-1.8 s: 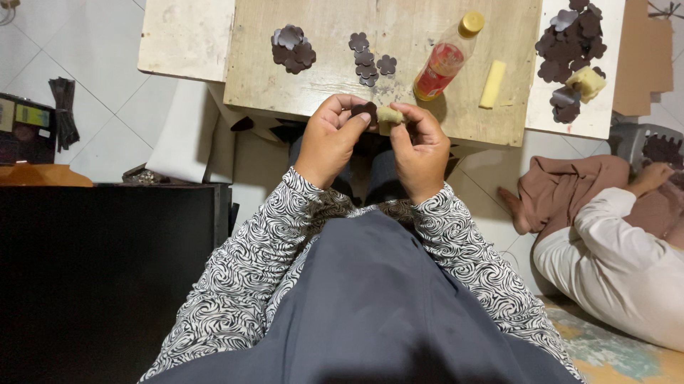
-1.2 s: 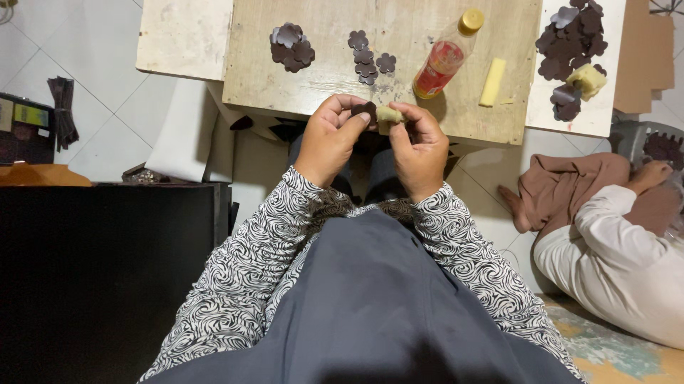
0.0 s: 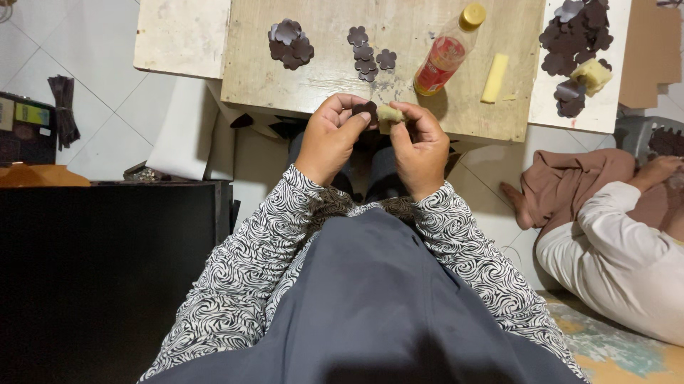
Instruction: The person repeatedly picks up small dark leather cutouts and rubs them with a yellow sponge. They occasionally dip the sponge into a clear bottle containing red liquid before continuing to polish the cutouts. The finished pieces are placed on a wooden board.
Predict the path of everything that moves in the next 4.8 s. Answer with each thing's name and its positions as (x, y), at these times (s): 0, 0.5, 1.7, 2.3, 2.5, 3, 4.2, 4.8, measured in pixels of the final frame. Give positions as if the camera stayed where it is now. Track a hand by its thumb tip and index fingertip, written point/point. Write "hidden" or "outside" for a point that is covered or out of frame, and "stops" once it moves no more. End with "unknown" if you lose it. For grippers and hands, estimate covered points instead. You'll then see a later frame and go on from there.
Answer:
small worn yellow sponge: (389, 115) (389, 117) (390, 112) (387, 108) (385, 107) (387, 120) (363, 124) (381, 136)
dark leather flower cutout: (364, 112) (365, 113) (364, 109) (360, 111) (358, 112) (359, 116) (356, 122) (356, 139)
left hand: (366, 115)/(366, 105) (366, 117)/(368, 107) (366, 111)/(367, 100) (353, 122)/(363, 106) (352, 120)/(362, 109) (353, 126)/(361, 100) (359, 128)/(375, 114) (356, 145)/(351, 118)
right hand: (396, 122)/(394, 104) (396, 125)/(394, 107) (398, 118)/(397, 100) (355, 125)/(349, 111) (392, 114)/(388, 96) (399, 134)/(395, 118) (385, 128)/(384, 118) (394, 138)/(387, 120)

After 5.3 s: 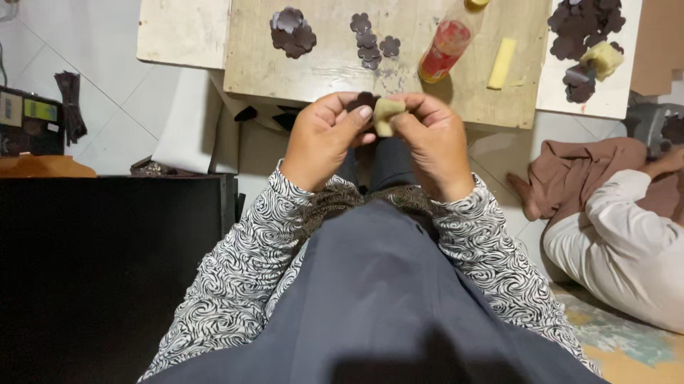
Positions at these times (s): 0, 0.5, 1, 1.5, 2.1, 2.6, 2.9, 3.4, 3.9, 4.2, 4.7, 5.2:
small worn yellow sponge: (387, 114) (391, 107) (398, 100) (391, 100) (396, 128) (398, 142) (443, 86) outside outside outside hidden hidden
clear bottle with red label and yellow cap: (451, 38) (451, 38) (451, 38) (451, 38) (451, 38) (451, 38) (451, 38) (445, 37) (444, 38) (450, 41) (476, 30) (430, 66)
dark leather flower cutout: (362, 105) (358, 107) (360, 113) (366, 117) (358, 105) (288, 41) hidden hidden hidden hidden hidden hidden
dark leather flower cutout: (360, 22) (360, 22) (360, 22) (360, 22) (360, 22) (360, 22) (360, 22) (360, 22) (357, 21) (363, 33) (360, 53) (362, 53)
left hand: (363, 111)/(372, 102) (351, 117)/(363, 101) (352, 126)/(368, 104) (352, 124)/(371, 105) (349, 114)/(368, 94) (301, 39)/(290, 25) (365, 53)/(350, 28) (365, 19)/(341, 2) (360, 16)/(352, 7) (364, 30)/(355, 29) (369, 50)/(361, 45) (368, 51)/(363, 41)
right hand: (397, 111)/(392, 96) (397, 107)/(392, 89) (408, 100)/(401, 76) (398, 102)/(390, 81) (379, 135)/(372, 121) (401, 141)/(400, 132) (453, 99)/(453, 84) (470, 7)/outside (462, 4)/outside (475, 4)/outside (502, 36)/(490, 34) (519, 44)/(507, 42)

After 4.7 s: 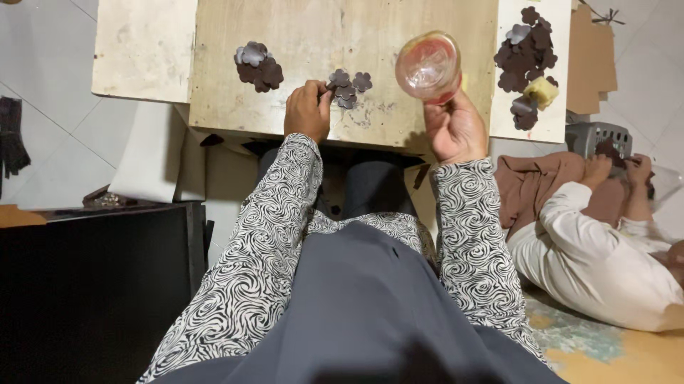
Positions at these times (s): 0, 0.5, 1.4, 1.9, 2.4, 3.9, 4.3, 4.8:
small worn yellow sponge: hidden hidden (438, 77) (443, 93) (386, 112) hidden hidden (313, 147)
clear bottle with red label and yellow cap: (430, 68) (391, 100) (415, 100) (416, 97) stops
dark leather flower cutout: (325, 89) (326, 89) (329, 89) (323, 90) (345, 126) hidden (303, 136) (304, 138)
left hand: (333, 86)/(325, 82) (332, 87)/(327, 78) (330, 86)/(327, 82) (325, 94)/(319, 81) (336, 135)/(340, 121) (310, 152)/(325, 135) (299, 154)/(313, 136) (301, 155)/(315, 143)
right hand: (452, 77)/(442, 75) (467, 85)/(457, 82) (442, 92)/(444, 67) (441, 108)/(454, 83) (386, 120)/(388, 96) (329, 158)/(310, 148) (333, 154)/(317, 145) (329, 156)/(315, 150)

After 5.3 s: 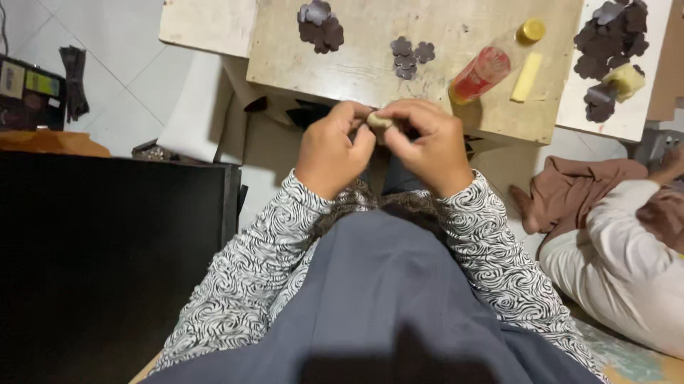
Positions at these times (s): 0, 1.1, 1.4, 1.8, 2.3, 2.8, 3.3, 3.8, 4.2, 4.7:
small worn yellow sponge: (379, 122) (377, 111) (377, 108) (374, 109) (370, 109) (406, 101) (394, 103) (385, 109) (378, 114) (403, 104)
dark leather flower cutout: (358, 126) (376, 124) (369, 107) (367, 108) (368, 109) (368, 110) (371, 115) (370, 111) (369, 108) (367, 115)
left hand: (367, 125)/(368, 113) (371, 132)/(384, 119) (363, 117)/(388, 111) (355, 116)/(373, 99) (354, 117)/(372, 97) (358, 112)/(366, 101) (366, 119)/(374, 93) (370, 128)/(380, 94) (361, 116)/(380, 89) (357, 118)/(362, 93)
right hand: (393, 127)/(389, 111) (396, 119)/(387, 101) (386, 130)/(381, 115) (394, 125)/(390, 111) (379, 131)/(374, 113) (411, 120)/(414, 96) (400, 125)/(396, 101) (387, 131)/(380, 117) (386, 135)/(379, 124) (398, 117)/(397, 104)

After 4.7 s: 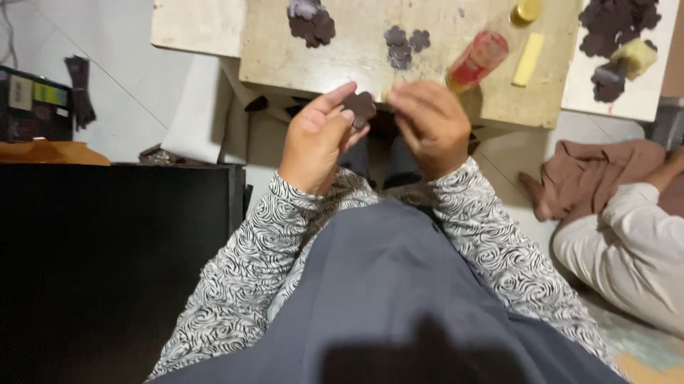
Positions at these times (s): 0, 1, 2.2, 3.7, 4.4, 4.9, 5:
small worn yellow sponge: (391, 94) (383, 119) (388, 107) (408, 136) (448, 104) (402, 84) (401, 84)
dark leather flower cutout: (359, 108) (362, 125) (362, 115) (313, 31) hidden hidden hidden
dark leather flower cutout: (395, 36) (395, 36) (395, 36) (395, 36) (407, 24) (396, 72) (393, 85)
left hand: (348, 112)/(353, 85) (362, 131)/(336, 73) (361, 125)/(369, 111) (317, 27)/(309, 16) (406, 29)/(396, 26) (400, 95)/(423, 84) (378, 103)/(397, 87)
right hand: (388, 108)/(385, 95) (386, 122)/(380, 109) (397, 104)/(394, 88) (409, 138)/(411, 120) (451, 111)/(453, 94) (425, 99)/(416, 73) (438, 102)/(427, 75)

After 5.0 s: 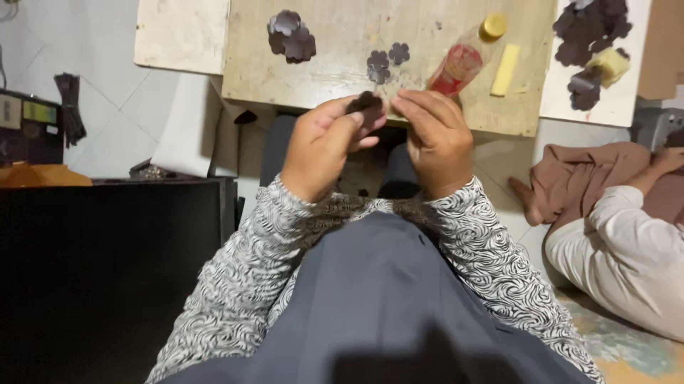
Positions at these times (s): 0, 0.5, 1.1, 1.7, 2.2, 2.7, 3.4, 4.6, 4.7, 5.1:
small worn yellow sponge: (370, 101) (363, 102) (356, 120) (376, 105) (366, 125) (387, 104) (353, 116) (362, 119) (336, 131) (366, 134)
dark leather flower cutout: (363, 102) (328, 118) (343, 113) (350, 122) (353, 124) (357, 127) (342, 129) (345, 136) (343, 137) (334, 143)
left hand: (352, 119)/(370, 103) (323, 128)/(344, 112) (343, 120)/(368, 124) (344, 128)/(360, 106) (349, 139)/(344, 128) (356, 133)/(369, 116) (340, 130)/(359, 111) (335, 140)/(354, 128) (338, 143)/(360, 128) (340, 146)/(342, 136)
right hand: (408, 117)/(394, 93) (374, 116)/(366, 96) (369, 133)/(362, 125) (389, 122)/(384, 99) (378, 138)/(377, 120) (397, 127)/(396, 100) (371, 132)/(362, 111) (370, 132)/(362, 116) (358, 144)/(347, 129) (377, 142)/(376, 120)

